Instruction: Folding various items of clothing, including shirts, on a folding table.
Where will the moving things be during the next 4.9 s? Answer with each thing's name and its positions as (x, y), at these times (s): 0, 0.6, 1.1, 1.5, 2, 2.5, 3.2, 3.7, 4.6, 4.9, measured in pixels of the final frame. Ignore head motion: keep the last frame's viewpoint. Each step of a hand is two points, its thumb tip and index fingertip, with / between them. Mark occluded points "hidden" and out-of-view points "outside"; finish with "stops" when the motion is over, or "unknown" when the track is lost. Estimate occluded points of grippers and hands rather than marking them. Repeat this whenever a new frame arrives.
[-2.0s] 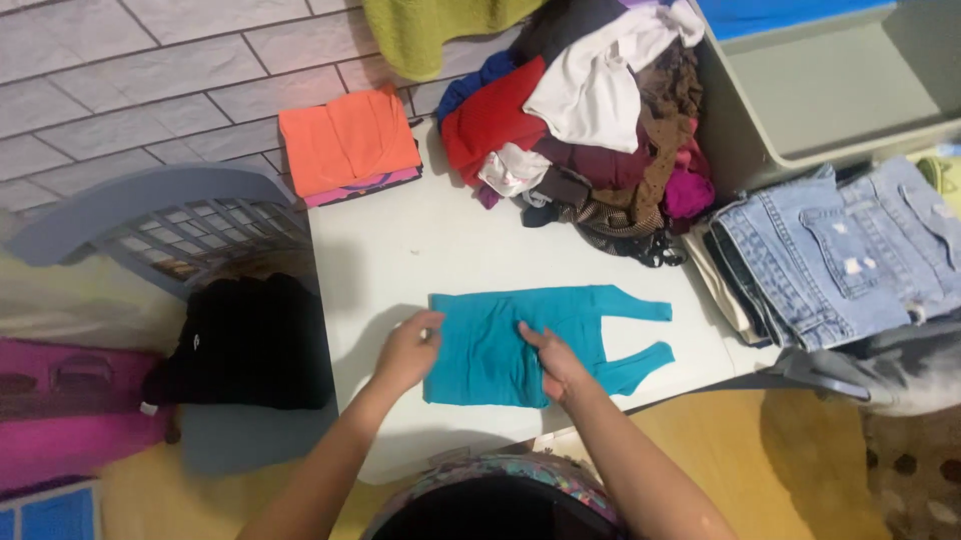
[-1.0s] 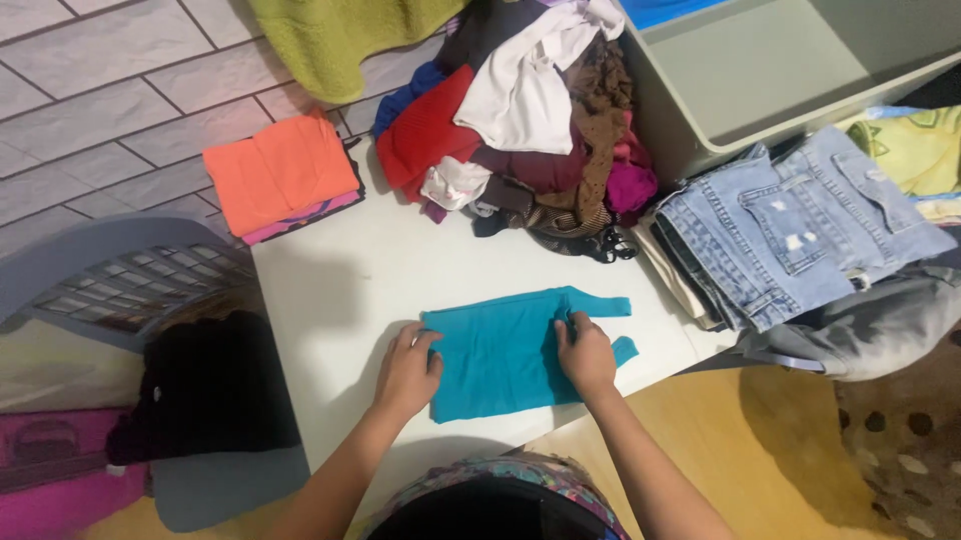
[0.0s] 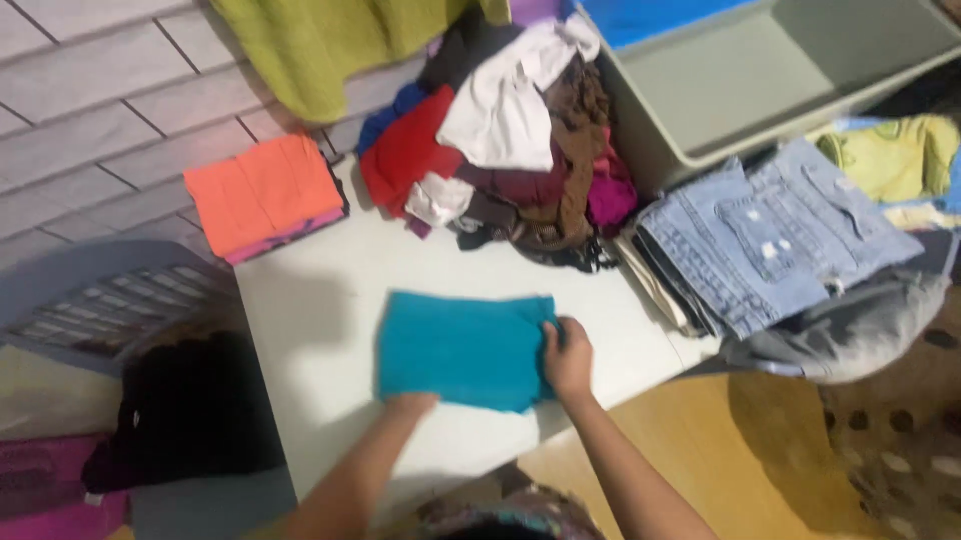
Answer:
teal tank top: (467, 351) (473, 341) (471, 342) (466, 344) (481, 345) (481, 351) (451, 357) (398, 372) (401, 367) (405, 361)
left hand: (453, 350)/(450, 330) (455, 358)/(441, 330) (458, 358)/(439, 327) (440, 353)/(430, 328) (446, 419)/(427, 374) (399, 390)/(389, 375) (365, 348)/(376, 334) (313, 393)/(312, 377) (335, 367)/(326, 354) (326, 375)/(308, 368)
right hand: (548, 324)/(556, 322) (556, 334)/(566, 330) (510, 341)/(527, 307) (499, 352)/(541, 310) (481, 383)/(529, 312) (486, 427)/(512, 334) (530, 331)/(549, 327) (488, 329)/(512, 341) (481, 334)/(479, 325) (362, 478)/(331, 409)

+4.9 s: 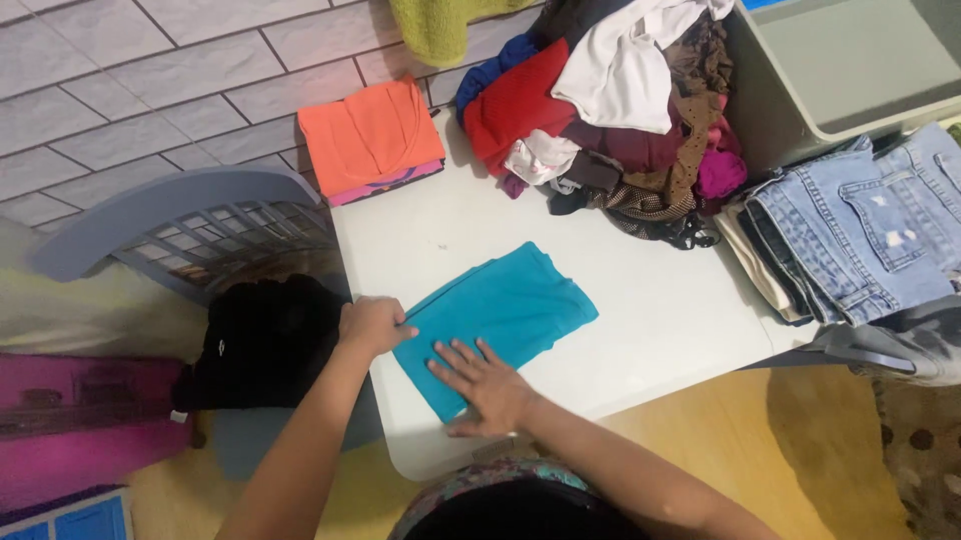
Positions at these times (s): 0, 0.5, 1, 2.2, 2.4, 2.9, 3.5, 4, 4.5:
teal tank top: (493, 324) (470, 337) (473, 335) (467, 341) (471, 341) (465, 350) (467, 343) (455, 348) (455, 351)
left hand: (414, 330)/(395, 322) (388, 345)/(373, 337) (414, 304)/(407, 307) (374, 331)/(372, 329) (380, 332)/(379, 330) (478, 374)/(432, 337) (454, 344)/(444, 318) (369, 349)/(344, 328) (373, 341)/(359, 338)
right hand: (451, 430)/(425, 360) (423, 444)/(394, 406) (417, 445)/(391, 416) (441, 479)/(395, 417) (439, 479)/(396, 416) (506, 285)/(498, 271) (504, 317)/(492, 298) (479, 349)/(485, 302) (432, 351)/(409, 333)

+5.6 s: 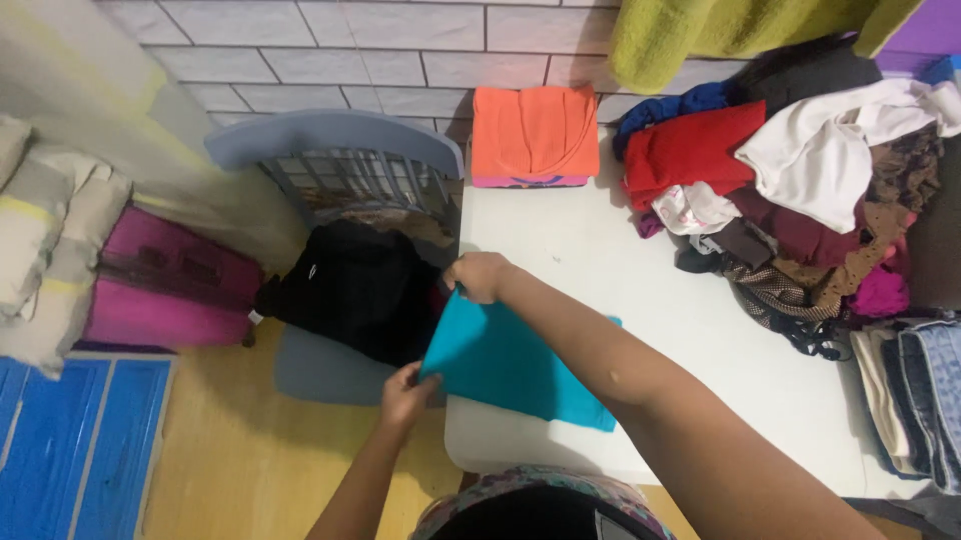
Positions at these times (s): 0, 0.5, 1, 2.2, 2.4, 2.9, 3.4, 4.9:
teal tank top: (510, 363) (521, 318) (551, 256) (550, 360) (551, 358) (551, 359) (550, 369) (554, 362)
left hand: (440, 377)/(435, 365) (458, 296)/(453, 286) (500, 326)/(499, 309) (503, 345)/(495, 346) (509, 379)/(493, 381) (511, 418)/(497, 433) (506, 445)/(499, 442) (503, 340)/(506, 334)
right hand: (465, 296)/(453, 290) (526, 239)/(507, 233) (647, 298)/(609, 273) (608, 353)/(612, 364) (594, 372)/(608, 383) (602, 420)/(608, 424) (604, 452)/(612, 445) (528, 477)/(497, 440)

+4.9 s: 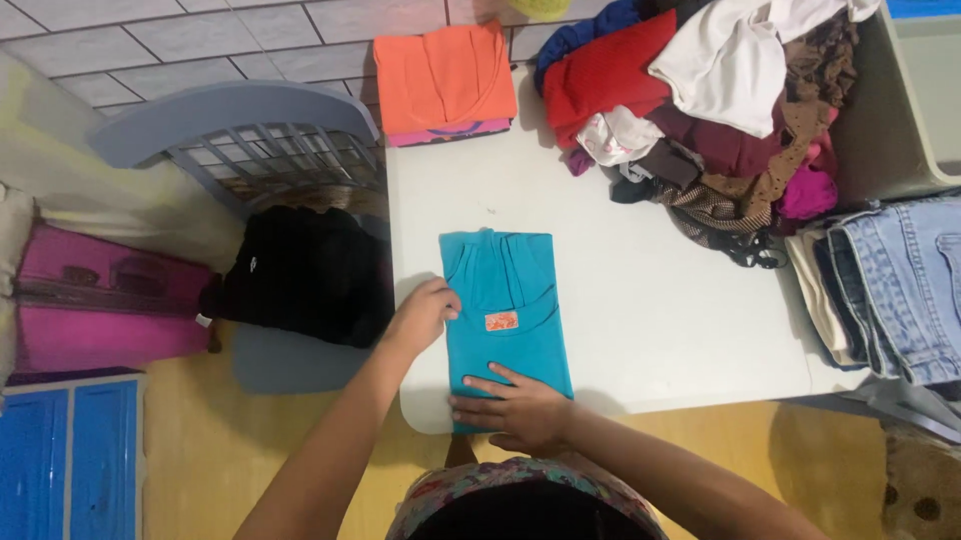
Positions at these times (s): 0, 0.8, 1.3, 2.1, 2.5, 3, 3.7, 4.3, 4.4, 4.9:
teal tank top: (506, 330) (505, 335) (504, 334) (494, 285) (506, 284) (508, 287) (503, 298) (497, 273) (499, 286) (499, 289)
left hand: (453, 315)/(456, 309) (453, 387)/(466, 357) (468, 444)/(478, 385) (447, 258)/(441, 265) (449, 235)/(444, 231) (469, 259)/(451, 249) (470, 278)/(457, 264) (442, 328)/(465, 310) (437, 362)/(461, 350) (456, 316)/(444, 315)
right hand: (491, 447)/(455, 416) (551, 363)/(542, 322) (558, 427)/(528, 382) (537, 262)/(547, 270) (549, 255)/(567, 262) (548, 255)/(557, 255) (536, 266)/(540, 242) (543, 328)/(533, 302) (554, 359)/(543, 337) (555, 316)/(563, 324)

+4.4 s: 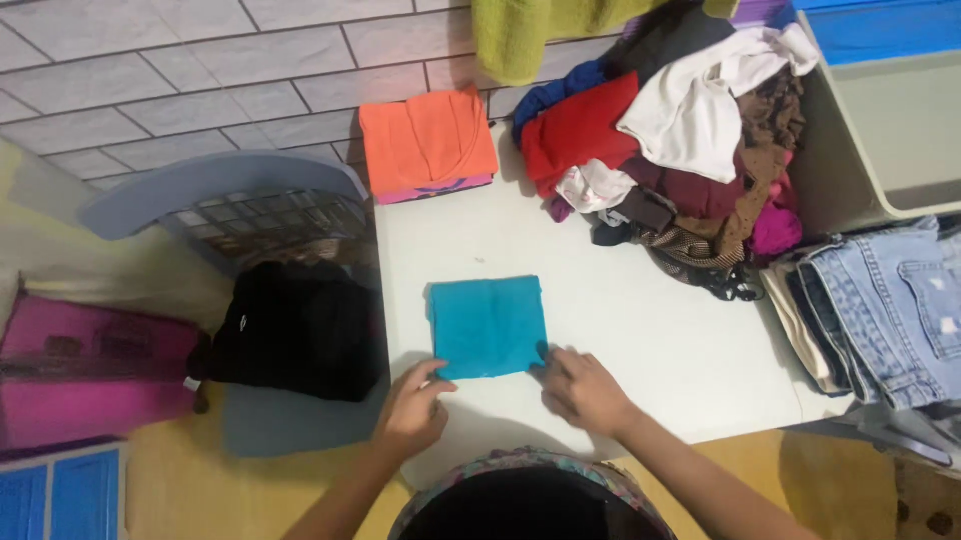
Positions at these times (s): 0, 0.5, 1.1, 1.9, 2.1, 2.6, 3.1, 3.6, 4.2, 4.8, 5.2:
teal tank top: (488, 326) (491, 331) (492, 323) (490, 307) (485, 299) (482, 305) (479, 310) (420, 112) stops
left hand: (434, 407)/(456, 392) (449, 359)/(438, 358) (444, 279)/(427, 293) (456, 291)/(453, 278) (482, 311)/(470, 278) (473, 314)/(461, 285) (467, 321)/(457, 314) (375, 142)/(392, 127) (382, 170)/(390, 135) (429, 168)/(392, 132) (427, 172)/(385, 136)
right hand: (548, 393)/(535, 372) (545, 350)/(554, 356) (528, 274)/(544, 285) (513, 282)/(519, 271) (494, 307)/(498, 277) (499, 324)/(508, 279) (516, 298)/(536, 287) (478, 137)/(464, 124) (474, 150)/(457, 121) (440, 165)/(451, 125) (435, 175)/(459, 124)

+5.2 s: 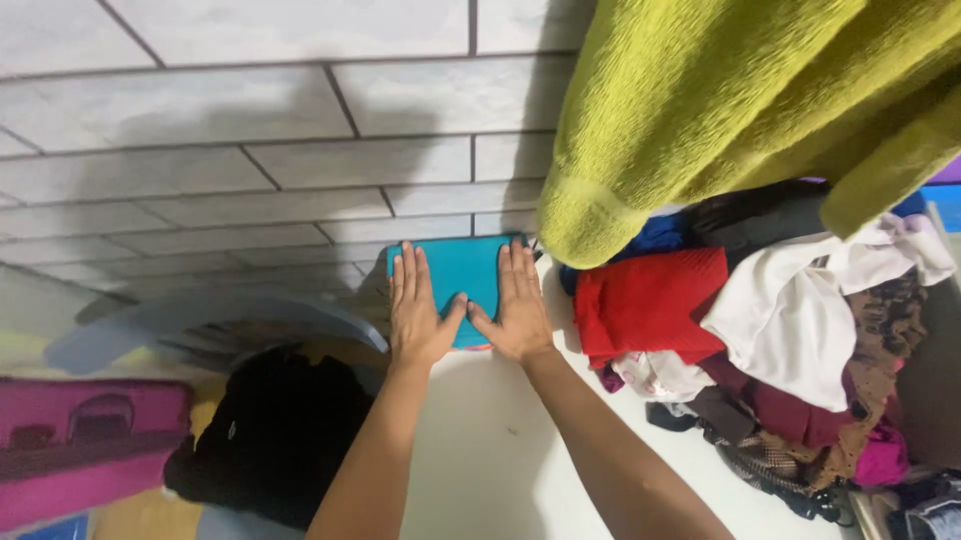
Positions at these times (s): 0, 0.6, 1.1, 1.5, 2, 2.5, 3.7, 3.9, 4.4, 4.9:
teal tank top: (461, 288) (466, 305) (445, 341) stops
white shirt: (794, 309) (794, 309) (828, 280) outside outside outside outside outside (200, 400) (193, 387)
left hand: (463, 297)/(416, 249) (464, 296)/(424, 248) (500, 412)/(514, 393) outside outside outside (150, 438)/(174, 358) (30, 371)/(20, 288) (191, 324)/(205, 325) (226, 346)/(219, 331)
right hand: (472, 305)/(510, 246) (483, 313)/(504, 261) (761, 315)/(757, 279) outside outside outside (421, 504)/(423, 400) (307, 382)/(304, 269) (346, 333)/(363, 286) (415, 392)/(411, 367)

